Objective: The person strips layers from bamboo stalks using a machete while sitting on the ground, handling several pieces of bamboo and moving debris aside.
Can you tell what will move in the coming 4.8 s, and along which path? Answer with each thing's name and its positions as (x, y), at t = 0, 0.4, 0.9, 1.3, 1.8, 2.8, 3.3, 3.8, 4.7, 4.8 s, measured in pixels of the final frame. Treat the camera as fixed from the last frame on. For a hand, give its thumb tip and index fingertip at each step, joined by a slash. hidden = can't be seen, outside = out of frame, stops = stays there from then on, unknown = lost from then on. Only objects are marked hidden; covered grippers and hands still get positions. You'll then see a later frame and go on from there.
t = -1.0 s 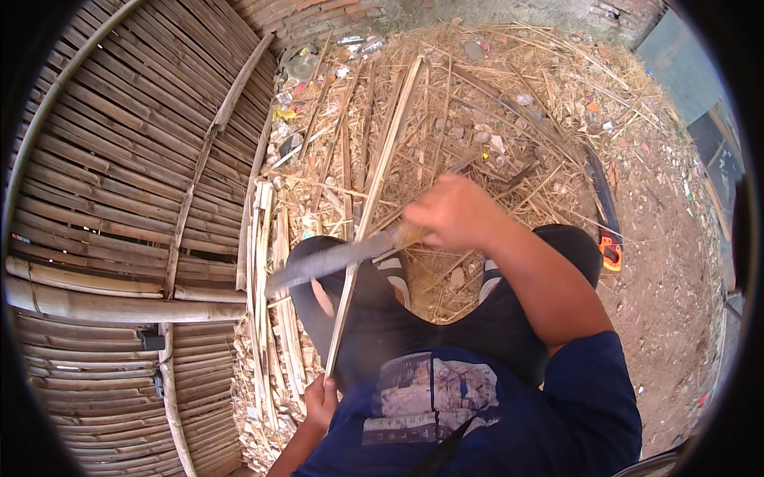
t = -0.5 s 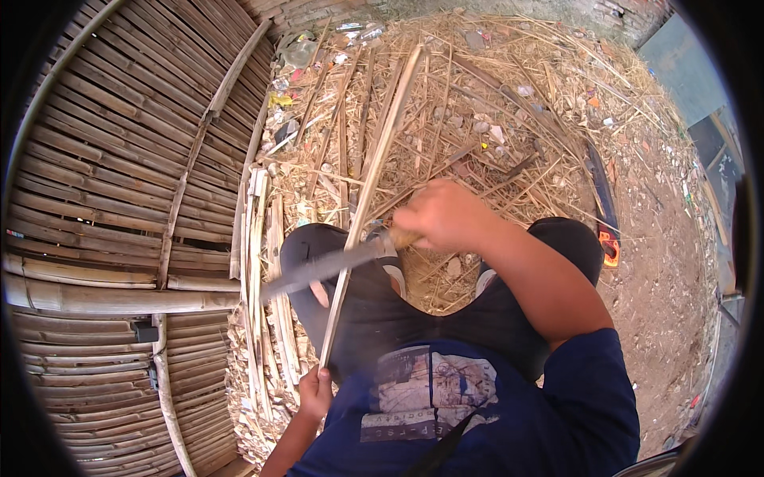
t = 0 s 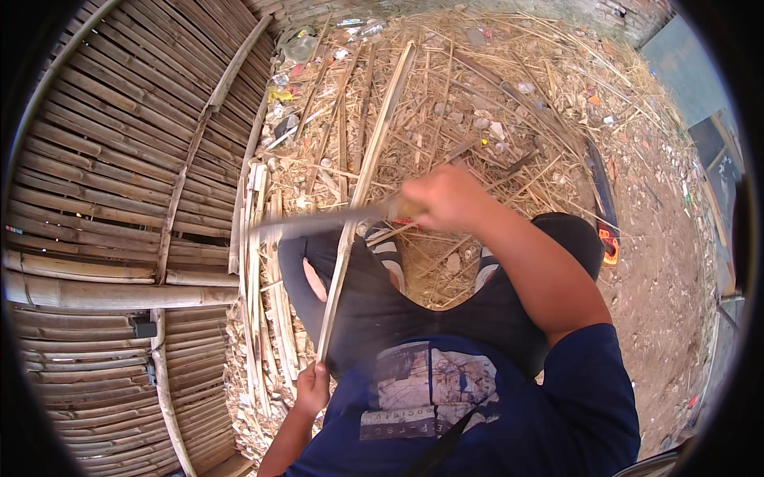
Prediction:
machete with wooden handle: (341, 218) (384, 109) (374, 122) (353, 265) (351, 165) (386, 113) (394, 103) (406, 86) (377, 142) (380, 139)
long pale bamboo strip: (357, 203) (363, 212) (371, 214) (377, 215) (369, 211) (363, 208) (362, 211) (365, 206) (369, 209) (369, 211)
right hand: (416, 212)/(419, 198) (443, 155)/(453, 142) (439, 167)/(442, 155) (422, 216)/(418, 206) (434, 185)/(438, 172) (454, 155)/(458, 145) (460, 147)/(464, 137) (467, 140)/(472, 134) (464, 143)/(471, 133) (468, 137)/(476, 127)

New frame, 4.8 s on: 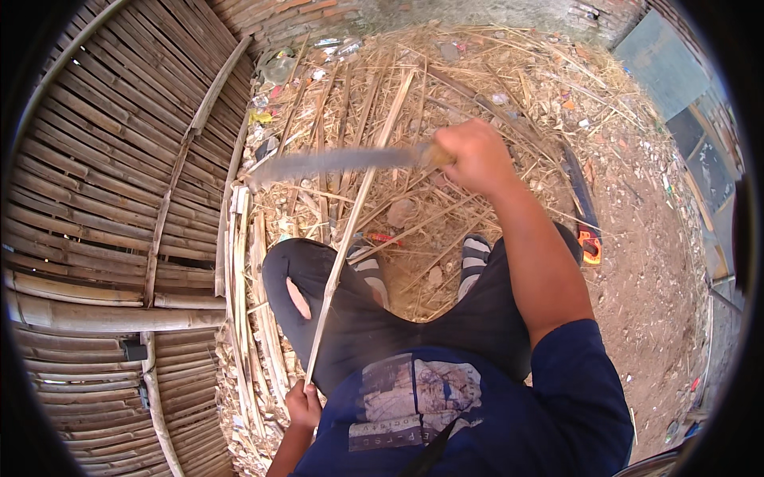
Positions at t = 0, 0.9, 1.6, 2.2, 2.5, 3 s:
machete with wooden handle: (356, 159) (358, 141) (394, 95) (402, 82) (461, 57) (358, 158)
right hand: (441, 152)/(448, 142) (439, 151)/(443, 141) (447, 141)/(452, 135) (445, 136)/(455, 131) (461, 121)/(468, 118) (434, 171)/(435, 159)

